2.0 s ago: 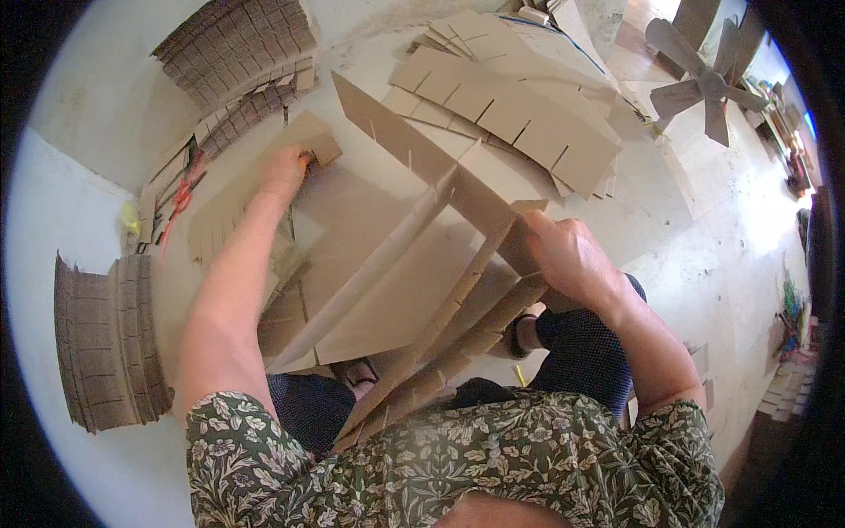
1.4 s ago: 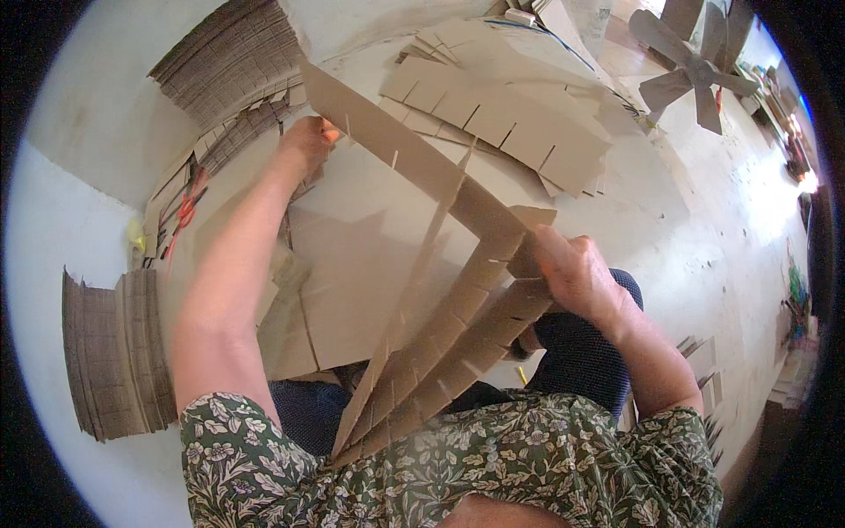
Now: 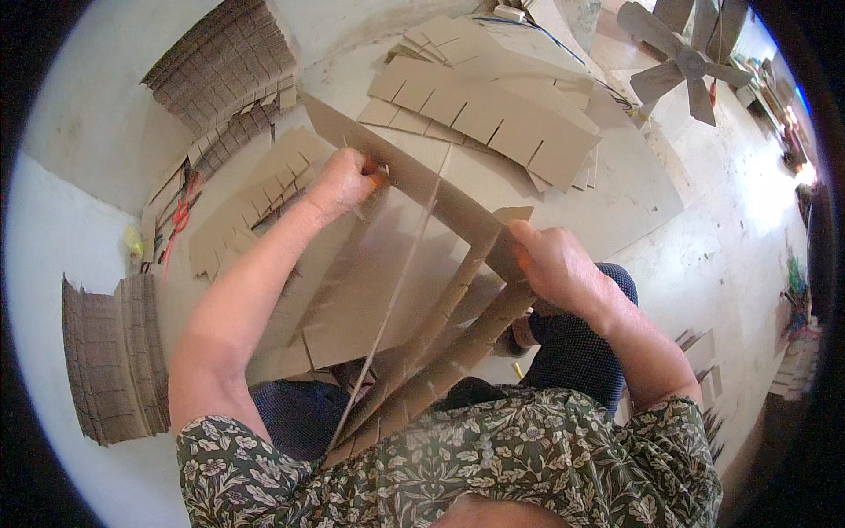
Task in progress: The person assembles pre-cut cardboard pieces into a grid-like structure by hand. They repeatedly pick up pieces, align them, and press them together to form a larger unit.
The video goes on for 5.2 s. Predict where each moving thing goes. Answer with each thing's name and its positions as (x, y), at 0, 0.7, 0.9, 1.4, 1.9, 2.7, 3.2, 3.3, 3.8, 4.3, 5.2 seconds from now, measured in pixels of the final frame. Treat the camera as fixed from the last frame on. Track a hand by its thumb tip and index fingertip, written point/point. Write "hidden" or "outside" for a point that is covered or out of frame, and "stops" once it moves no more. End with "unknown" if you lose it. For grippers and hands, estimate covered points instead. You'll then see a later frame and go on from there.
cardboard grid assembly: (442, 277) (421, 285) (412, 285) (409, 295) (411, 280) (367, 283) (382, 264) (379, 267) (380, 276) (393, 265) (398, 265)
slotted cardboard strip: (341, 261) (335, 302) (323, 297) (342, 314) (357, 294) (370, 292) (351, 282) (349, 284) (362, 289) (368, 278) (371, 284)
slotted cardboard strip: (253, 198) (253, 198) (253, 198) (253, 198) (253, 198) (253, 198) (247, 204) (245, 209) (275, 176) (279, 171) (284, 213)
left hand: (380, 181)/(374, 177) (365, 198)/(364, 202) (361, 204)/(360, 204) (354, 210)/(351, 213) (281, 302)/(262, 272) (281, 234)/(264, 211) (317, 181)/(310, 172) (305, 178)/(305, 175) (285, 129)/(284, 137) (300, 86)/(310, 84) (307, 139)/(302, 153)
right hand: (523, 255)/(520, 239) (515, 252)/(510, 240) (508, 252)/(500, 243) (504, 258)/(497, 250) (515, 236)/(509, 229) (411, 186)/(381, 155) (412, 182)/(405, 173) (409, 184)/(405, 175) (427, 176)/(430, 169) (440, 163)/(443, 158) (437, 165)/(441, 162)

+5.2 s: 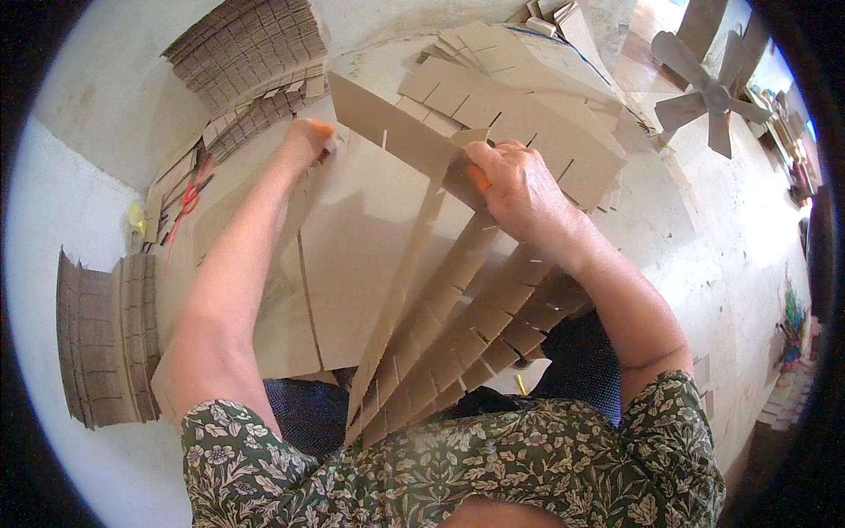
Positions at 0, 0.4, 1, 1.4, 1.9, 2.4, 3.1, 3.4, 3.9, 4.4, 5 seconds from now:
cardboard grid assembly: (456, 277) (449, 277) (430, 269) (421, 215) (423, 275) stops
slotted cardboard strip: (400, 290) (395, 288) (385, 288) (362, 215) (376, 205) (376, 205) hidden hidden hidden hidden hidden
slotted cardboard strip: (301, 205) (334, 206) (342, 223) (347, 203) (346, 197) (346, 197) hidden hidden hidden hidden hidden
wide slotted cardboard strip: (518, 116) (518, 116) (518, 116) (518, 116) (512, 124) (576, 101) (501, 157) (487, 153) (469, 164) (456, 168) (464, 163)
left hand: (333, 129)/(326, 143) (358, 144)/(358, 149) (359, 146)/(359, 155) (330, 202)/(316, 180) (333, 328)/(321, 300) (403, 372)/(399, 350) (407, 369)/(407, 349) (341, 307)/(330, 283) (327, 297)/(319, 284) (282, 256)/(278, 248) (287, 234)/(277, 220)
right hand: (479, 172)/(484, 169) (470, 175)/(472, 164) (446, 180)/(444, 175) (444, 131)/(450, 121) (595, 176)/(604, 160) (679, 212)/(682, 200) (627, 245)/(628, 233) (614, 237)/(616, 228) (609, 244)/(610, 234) (602, 244)/(601, 234) (610, 235)/(609, 223)

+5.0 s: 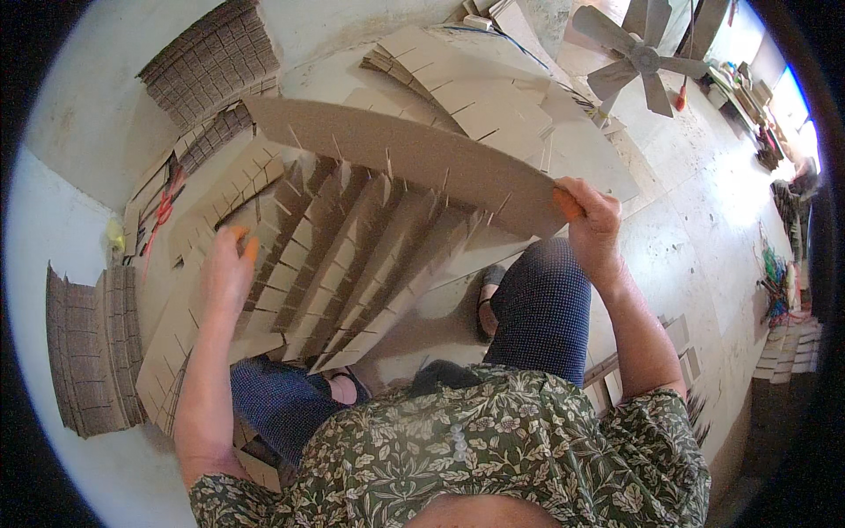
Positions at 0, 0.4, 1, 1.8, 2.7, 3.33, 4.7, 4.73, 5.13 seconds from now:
wide slotted cardboard strip: (412, 156) (421, 144) (416, 169) (420, 160) (404, 171) (380, 166) (424, 150) stops
wide slotted cardboard strip: (469, 92) (469, 92) (469, 92) (469, 92) (469, 92) (469, 92) (437, 86) (425, 98) (412, 128)
left hand: (252, 240)/(242, 229) (286, 173)/(278, 165) (289, 165)/(288, 159) (443, 234)/(441, 213) (438, 240)/(426, 213) (304, 206)/(295, 193) (275, 310)/(275, 294) (275, 311)/(276, 295) (286, 322)/(286, 307)
right hand: (557, 197)/(554, 185) (562, 193)/(560, 184) (545, 217)/(538, 208) (498, 209)/(499, 205) (501, 221)/(508, 214) (419, 175)/(405, 165) (587, 177)/(576, 129) (584, 187)/(570, 138) (549, 198)/(522, 159)

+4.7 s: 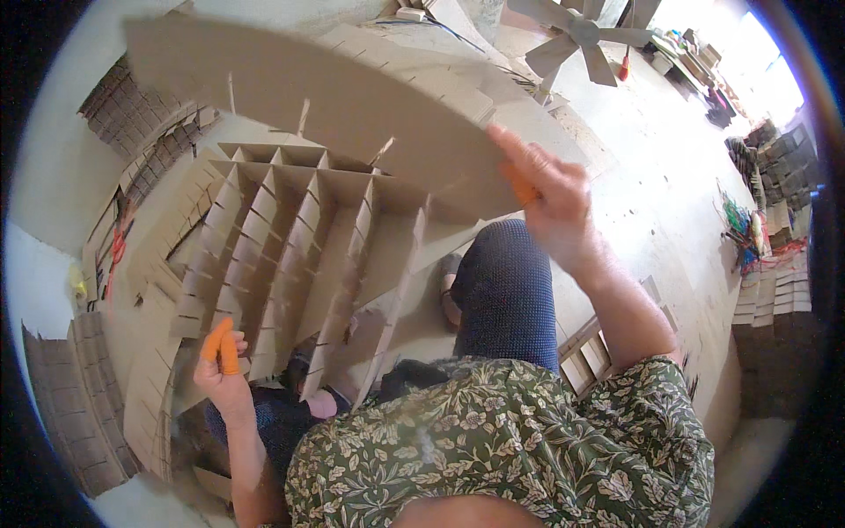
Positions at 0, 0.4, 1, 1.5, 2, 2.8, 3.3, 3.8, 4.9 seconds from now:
wide slotted cardboard strip: (337, 106) (331, 137) (305, 176) (305, 182) (316, 177) (326, 177) (337, 185) (338, 196) (338, 196)
wide slotted cardboard strip: hidden (388, 79) (388, 79) (388, 79) (388, 79) (388, 79) (388, 79) (400, 79) (390, 62)
left hand: (228, 339)/(227, 323) (241, 347)/(239, 333) (240, 346)/(239, 332) (242, 344)/(242, 330) (358, 316)/(344, 292) (380, 237)/(373, 239) (341, 269)/(337, 249) (237, 338)/(240, 322) (264, 308)/(261, 289)
right hand: (516, 174)/(493, 126) (482, 189)/(447, 153) (448, 202)/(407, 173) (424, 207)/(385, 172) (433, 202)/(394, 163) (427, 212)/(390, 177) (430, 198)/(411, 175) (444, 132)/(470, 89) (469, 68)/(471, 77)

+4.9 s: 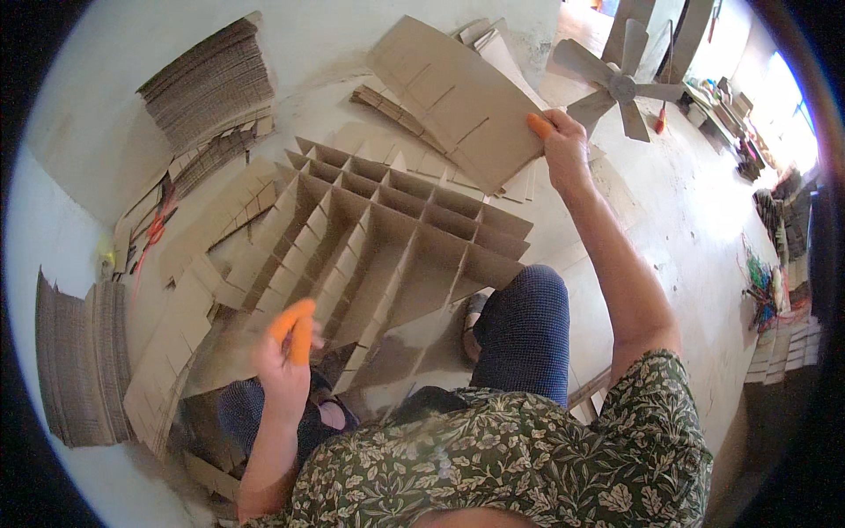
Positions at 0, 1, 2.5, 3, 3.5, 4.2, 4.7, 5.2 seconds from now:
wide slotted cardboard strip: (456, 103) (399, 201) (398, 217) hidden hidden hidden hidden hidden
wide slotted cardboard strip: hidden (203, 344) (230, 326) (213, 335) (301, 198) (393, 226) (383, 226) (390, 243)
wide slotted cardboard strip: hidden hidden hidden hidden (217, 345) (228, 331) stops
left hand: (310, 322)/(309, 303) (208, 366)/(215, 352) (243, 365)/(244, 350) (239, 368)/(242, 353) (217, 371)/(229, 353) (230, 361)/(238, 345) stops
right hand: (530, 119)/(531, 128) (532, 251)/(532, 242) (402, 217)/(384, 204) (291, 356)/(294, 330) (384, 231)/(377, 194) (511, 268)/(499, 244) (501, 270)/(484, 247) (508, 275)/(489, 251)

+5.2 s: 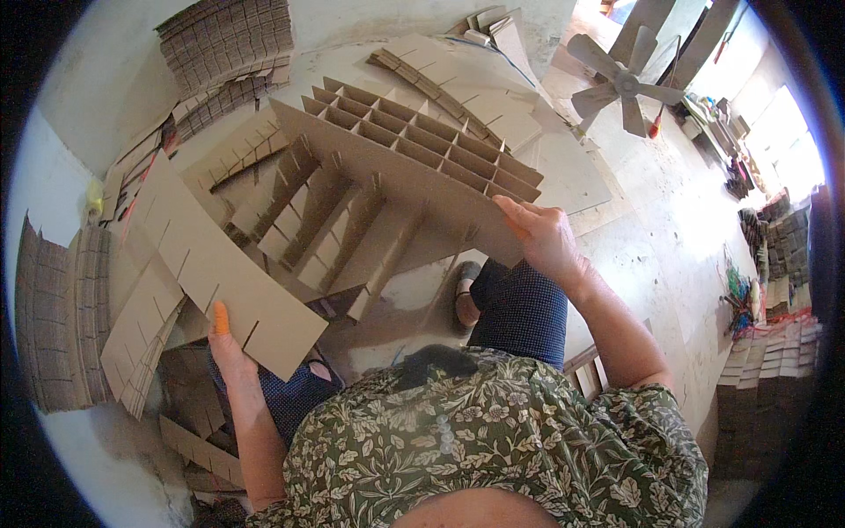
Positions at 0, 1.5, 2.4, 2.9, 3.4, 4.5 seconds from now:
wide slotted cardboard strip: (396, 182) (342, 182) hidden hidden hidden hidden
wide slotted cardboard strip: (218, 271) (185, 259) (407, 133) (373, 172) (355, 170) (375, 174)
left hand: (218, 302)/(227, 290) (235, 309)/(236, 302) (239, 302)/(252, 298) (252, 304)/(263, 299) (256, 306)/(267, 302) (390, 337)/(382, 324)
right hand: (514, 223)/(498, 195) (293, 292)/(293, 288) (540, 207)/(520, 163) (499, 231)/(467, 189) (482, 226)/(452, 185) (475, 222)/(450, 182)

